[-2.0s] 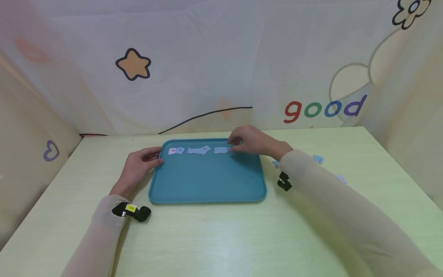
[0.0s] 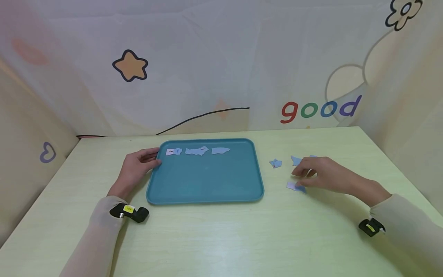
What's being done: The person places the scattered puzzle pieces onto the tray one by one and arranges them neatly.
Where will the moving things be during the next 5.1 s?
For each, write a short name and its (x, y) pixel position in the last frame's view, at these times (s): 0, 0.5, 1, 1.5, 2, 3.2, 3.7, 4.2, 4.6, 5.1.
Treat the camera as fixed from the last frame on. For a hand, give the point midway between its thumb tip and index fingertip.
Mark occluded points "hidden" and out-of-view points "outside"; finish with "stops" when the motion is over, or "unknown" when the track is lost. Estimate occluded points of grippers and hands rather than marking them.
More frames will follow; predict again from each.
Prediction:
blue and pink rectangular paper piece: (296, 187) (296, 187) (295, 186) (296, 186) (291, 178) (256, 147) (245, 147) (240, 147) stops
right hand: (292, 178) (297, 187) (297, 185) (297, 185) (293, 175) (262, 149) (250, 147) (246, 148) (245, 147) (249, 146)

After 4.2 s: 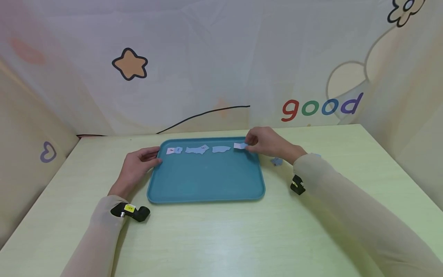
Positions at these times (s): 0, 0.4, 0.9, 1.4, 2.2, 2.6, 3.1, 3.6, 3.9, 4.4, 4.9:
long blue paper strip piece: hidden hidden hidden hidden (331, 179) (331, 179) (331, 179) (329, 178) (328, 177) (325, 171) (310, 164)
right hand: (246, 146) (246, 146) (249, 144) (261, 147) (291, 152) (308, 158) (323, 169) (330, 175) (328, 176) (327, 172) (312, 165)

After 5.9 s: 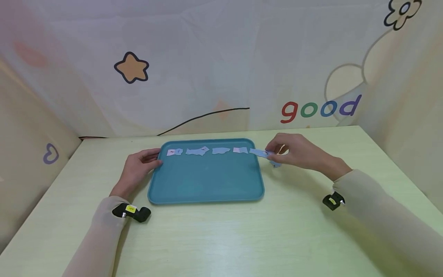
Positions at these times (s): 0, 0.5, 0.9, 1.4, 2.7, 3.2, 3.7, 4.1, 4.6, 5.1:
long blue paper strip piece: (262, 153) (239, 149) (219, 148) (200, 149) (179, 162) (173, 163) stops
right hand: (267, 155) (246, 152) (228, 151) (211, 151) (188, 160) (183, 162) (182, 162) (185, 161) (197, 155) (225, 146)

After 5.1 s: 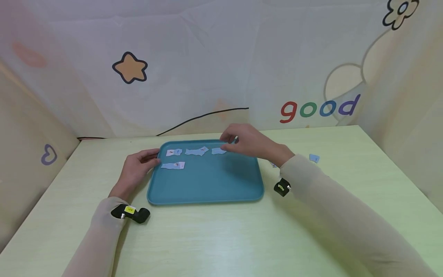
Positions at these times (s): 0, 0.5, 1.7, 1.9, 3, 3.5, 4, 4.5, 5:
jagged blue paper piece with pale end: (298, 161) (298, 161) (298, 161) (298, 161) (298, 160) (297, 159) (286, 155) (265, 151) (243, 151)
right hand: (224, 146) (257, 149) (296, 156) (296, 157) (295, 161) (294, 160) (284, 155) (264, 153) (244, 152)

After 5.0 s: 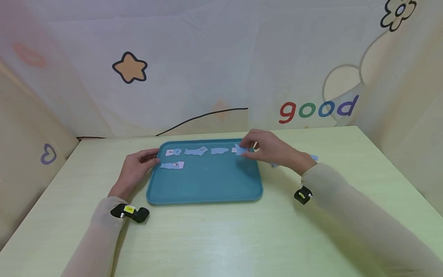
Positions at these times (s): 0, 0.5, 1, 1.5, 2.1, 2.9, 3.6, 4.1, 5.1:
jagged blue paper piece with pale end: (242, 151) (218, 152) (205, 156) (196, 158) (194, 162) stops
right hand: (243, 152) (221, 153) (208, 156) (199, 158) (197, 160) (199, 160) (223, 153) (247, 150) (273, 152)

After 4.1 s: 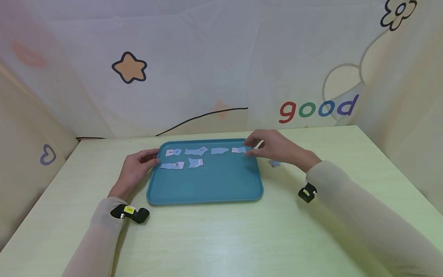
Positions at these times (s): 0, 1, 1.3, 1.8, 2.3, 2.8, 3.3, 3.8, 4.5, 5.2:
small star-like blue paper piece: (275, 164) (275, 164) (275, 164) (275, 162) (274, 163) (275, 162) (275, 160) (265, 153) (243, 150) (225, 156)
right hand: (247, 150) (274, 152) (275, 155) (275, 159) (275, 162) (275, 160) (275, 159) (267, 153) (245, 150) (229, 155)

